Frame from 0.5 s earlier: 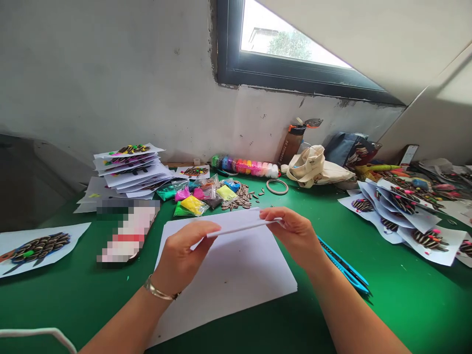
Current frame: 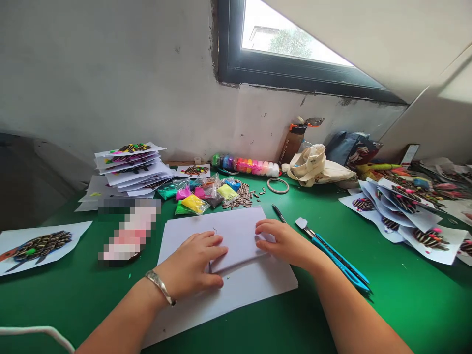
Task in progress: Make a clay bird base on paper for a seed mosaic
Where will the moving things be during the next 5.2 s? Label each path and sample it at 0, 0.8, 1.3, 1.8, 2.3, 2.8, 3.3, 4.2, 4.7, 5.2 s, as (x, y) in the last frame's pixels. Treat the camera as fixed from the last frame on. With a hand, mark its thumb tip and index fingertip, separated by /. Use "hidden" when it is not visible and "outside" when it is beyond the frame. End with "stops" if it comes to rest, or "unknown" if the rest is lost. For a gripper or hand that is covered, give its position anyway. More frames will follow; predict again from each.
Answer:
white paper piece: (237, 246) (229, 249) (229, 230) (230, 230) (235, 236) (269, 217) (355, 202) (253, 220) (238, 212) (237, 210)
white paper sheet with jagged edge: hidden hidden hidden hidden hidden (220, 218) (233, 239) (250, 277) stops
left hand: (219, 276)/(228, 255) (210, 228)/(209, 225) (213, 223)/(213, 225) (213, 219)/(204, 236) (217, 222)/(213, 230) (207, 218)/(202, 229) (201, 230)/(196, 239) (227, 242)/(220, 225) (222, 229)/(221, 236) (219, 225)/(211, 213)
right hand: (259, 244)/(253, 238) (255, 230)/(247, 216) (258, 217)/(256, 225) (256, 219)/(253, 228) (259, 216)/(254, 208) (299, 196)/(297, 199) (340, 192)/(326, 197) (289, 202)/(281, 210) (275, 203)/(271, 203) (257, 219)/(250, 220)

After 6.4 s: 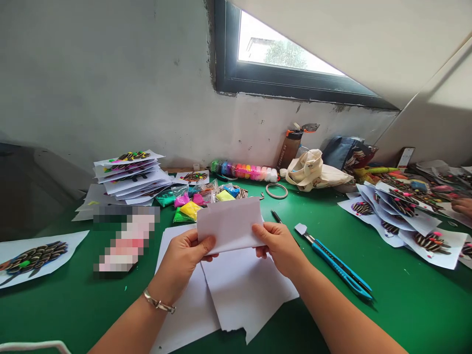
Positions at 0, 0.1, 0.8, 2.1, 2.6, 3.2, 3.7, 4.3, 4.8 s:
white paper piece: (230, 225) (231, 225) (230, 225) (231, 225) (231, 222) (239, 220) (219, 211) (207, 203) (211, 206)
white paper sheet with jagged edge: (248, 288) (248, 288) (248, 288) (248, 288) (248, 288) (248, 288) (248, 288) (243, 267) (231, 262)
left hand: (219, 236)/(218, 233) (219, 235)/(218, 236) (219, 237)/(216, 237) (219, 238)/(217, 237) (222, 238)/(214, 250) (233, 243)/(227, 255) (217, 233)/(212, 243) (206, 226)/(201, 234) (210, 228)/(205, 237)
right hand: (254, 225)/(256, 242) (254, 225)/(253, 239) (253, 227)/(247, 232) (253, 228)/(247, 229) (258, 222)/(255, 234) (230, 247)/(227, 262) (274, 211)/(277, 219) (223, 309)/(212, 281) (227, 317)/(217, 322)

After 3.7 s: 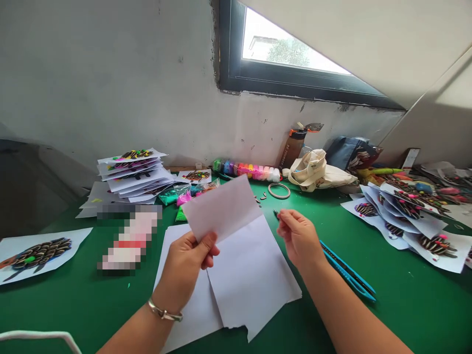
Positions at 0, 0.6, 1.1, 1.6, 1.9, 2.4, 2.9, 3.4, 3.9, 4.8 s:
white paper piece: (222, 210) (210, 202) (214, 205) (226, 213) (228, 213) (233, 216) (230, 236) (224, 250) stops
white paper sheet with jagged edge: (251, 276) (246, 267) (234, 261) (228, 269) (245, 288) stops
blue utility knife: (343, 268) (343, 268) (343, 268) (343, 268) (343, 268) (343, 268) (343, 268) (316, 249) (329, 246) (274, 246)
left hand: (220, 232)/(215, 242) (209, 225)/(204, 233) (213, 227)/(207, 236) (220, 232)/(214, 243) (224, 234)/(218, 244) (232, 239)/(226, 251) (210, 232)/(208, 220) (239, 277)/(243, 250) (235, 269)/(243, 251) (238, 274)/(244, 252)
right hand: (278, 211)/(280, 220) (225, 308)/(214, 280) (230, 317)/(219, 322) (235, 278)/(233, 287) (241, 240)/(242, 251) (253, 226)/(257, 239) (254, 236)/(258, 243) (306, 227)/(307, 225) (322, 246)/(320, 235) (283, 250)/(274, 239)

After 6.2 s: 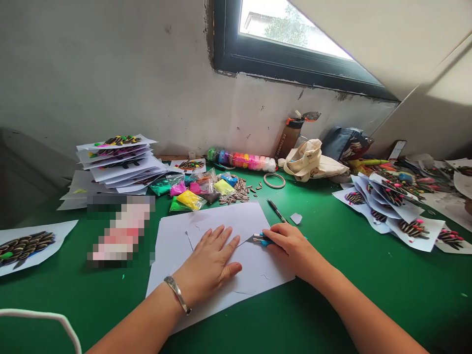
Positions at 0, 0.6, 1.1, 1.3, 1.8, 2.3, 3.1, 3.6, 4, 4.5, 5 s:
blue utility knife: (265, 241) (260, 246) (252, 253) (249, 255) (237, 258) (241, 265) (270, 254) (267, 255) (259, 258) (234, 261) (222, 270)
left hand: (239, 265)/(240, 238) (242, 268)/(240, 238) (246, 272)/(240, 238) (247, 273)/(239, 237) (246, 271)/(239, 236) (245, 263)/(239, 235) (233, 245)/(234, 233) (231, 246)/(232, 247) (228, 241)/(231, 245) (227, 236)/(227, 247) (225, 231)/(226, 246)
right hand: (270, 242)/(260, 234) (266, 250)/(256, 242) (261, 257)/(250, 248) (258, 258)/(247, 251) (250, 265)/(237, 255) (243, 273)/(234, 269) (275, 259)/(268, 248) (274, 260)/(266, 249) (265, 261)/(256, 250) (246, 265)/(238, 261) (235, 272)/(225, 268)

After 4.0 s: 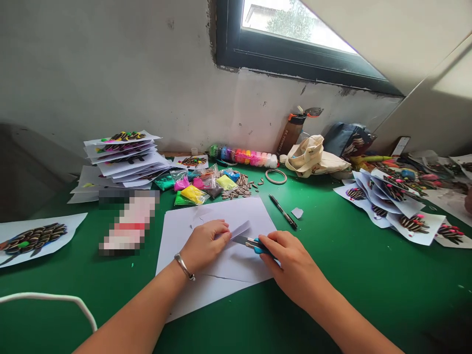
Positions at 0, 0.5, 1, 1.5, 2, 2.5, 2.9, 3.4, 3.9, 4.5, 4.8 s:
white paper piece: (223, 228) (227, 231) (228, 232) (228, 230) (228, 232) (226, 231) (226, 225) (229, 227) (226, 242) (237, 238) (241, 240)
blue utility knife: (261, 248) (237, 250) (227, 258) (221, 260) (221, 268) (313, 230) (328, 243) stops
left hand: (231, 233)/(234, 237) (229, 228)/(230, 239) (228, 224)/(229, 238) (226, 217)/(228, 232) (224, 215)/(226, 229) (232, 246)/(232, 242) (230, 239)/(233, 245) (217, 220)/(219, 230) (213, 212)/(212, 224) (208, 209)/(207, 202) (235, 249)/(240, 243)
right hand: (267, 252)/(258, 241) (248, 256)/(240, 252) (238, 262)/(228, 259) (233, 263)/(223, 259) (232, 272)/(227, 274) (313, 235)/(311, 226) (281, 232)/(276, 220) (244, 241)/(243, 253) (246, 256)/(239, 267) (249, 215)/(246, 220) (252, 211)/(247, 209)

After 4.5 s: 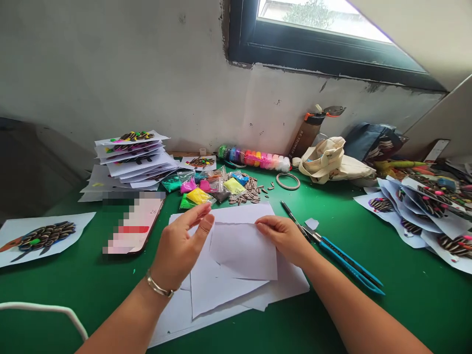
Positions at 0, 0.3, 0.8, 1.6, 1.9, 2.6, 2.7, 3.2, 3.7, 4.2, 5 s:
white paper piece: (244, 250) (248, 252) (249, 251) (236, 251) stops
black pen: (293, 219) (293, 219) (286, 211) (267, 228) (267, 230) (263, 229) (257, 229) (267, 220) (261, 227) (258, 231) (261, 230)
left hand: (214, 218)/(213, 208) (241, 262)/(247, 255) (241, 256)/(242, 239) (230, 261)/(229, 239) (226, 258)/(226, 239) (227, 259)/(227, 236) (227, 260)/(227, 235) (229, 258)/(227, 239) (225, 259)/(227, 241) stops
right hand: (258, 225)/(255, 230) (261, 220)/(256, 217) (294, 213)/(281, 199) (253, 222)/(243, 222) (251, 230)/(249, 230) (248, 231)/(245, 232) (245, 233)/(242, 233) (254, 224)/(252, 229) (248, 234)/(245, 237) (243, 239)/(240, 241) (250, 234)/(247, 238)

